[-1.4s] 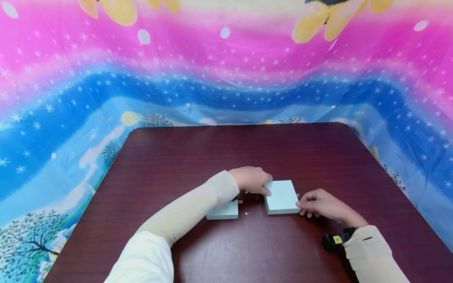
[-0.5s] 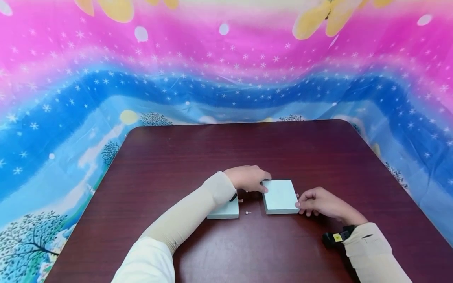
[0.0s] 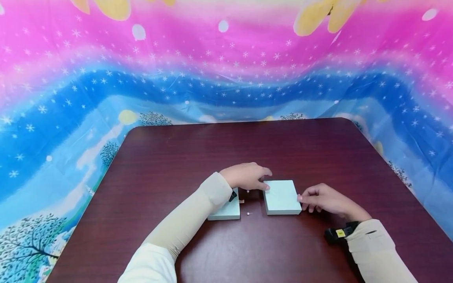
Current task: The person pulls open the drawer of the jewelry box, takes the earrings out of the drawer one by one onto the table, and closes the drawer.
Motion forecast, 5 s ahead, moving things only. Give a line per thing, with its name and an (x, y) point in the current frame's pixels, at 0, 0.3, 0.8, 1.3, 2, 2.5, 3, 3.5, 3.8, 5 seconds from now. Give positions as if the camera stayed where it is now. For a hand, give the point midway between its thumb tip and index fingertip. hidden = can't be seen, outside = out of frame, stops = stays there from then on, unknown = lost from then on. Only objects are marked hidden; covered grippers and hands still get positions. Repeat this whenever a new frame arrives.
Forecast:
left hand: (274, 184) (277, 184) (282, 185) (287, 181) (282, 178) (280, 183) (281, 186) stops

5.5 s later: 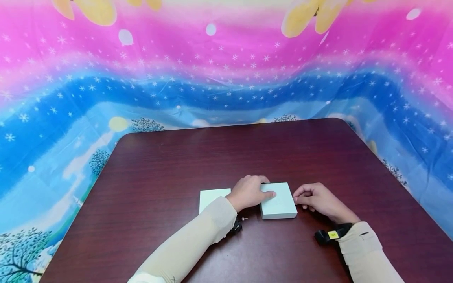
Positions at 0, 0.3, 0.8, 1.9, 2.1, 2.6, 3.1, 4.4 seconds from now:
right hand: (297, 200) (297, 201) (298, 201) (300, 200) (300, 200) (301, 200) (302, 199) (307, 199)

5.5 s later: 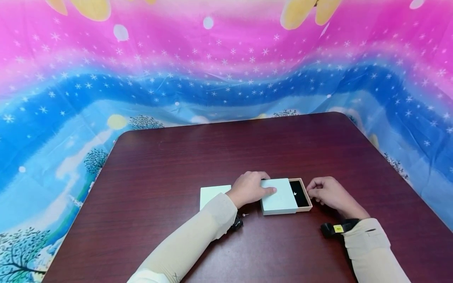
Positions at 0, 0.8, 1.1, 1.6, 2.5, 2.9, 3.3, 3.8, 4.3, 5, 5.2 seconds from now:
right hand: (310, 194) (312, 193) (313, 193) (315, 193) (317, 193) (318, 193) (318, 193) (319, 193) (319, 193) (319, 191) (320, 188)

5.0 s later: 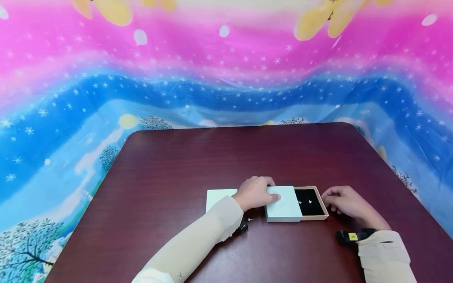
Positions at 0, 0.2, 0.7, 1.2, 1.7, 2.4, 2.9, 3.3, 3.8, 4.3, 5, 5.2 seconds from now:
right hand: (325, 200) (326, 197) (323, 193) (317, 195) (315, 197) (312, 202) (310, 206) (310, 205) (311, 204) stops

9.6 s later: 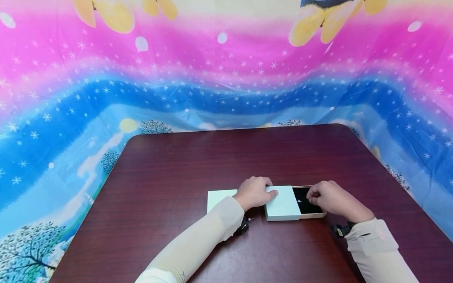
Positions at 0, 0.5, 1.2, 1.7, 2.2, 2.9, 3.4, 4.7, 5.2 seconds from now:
small silver earring: hidden hidden (312, 198) (314, 197) (315, 195) (318, 190) (320, 191) stops
right hand: (312, 201) (313, 201) (315, 199) (317, 197) (318, 195) (321, 191) (323, 191) stops

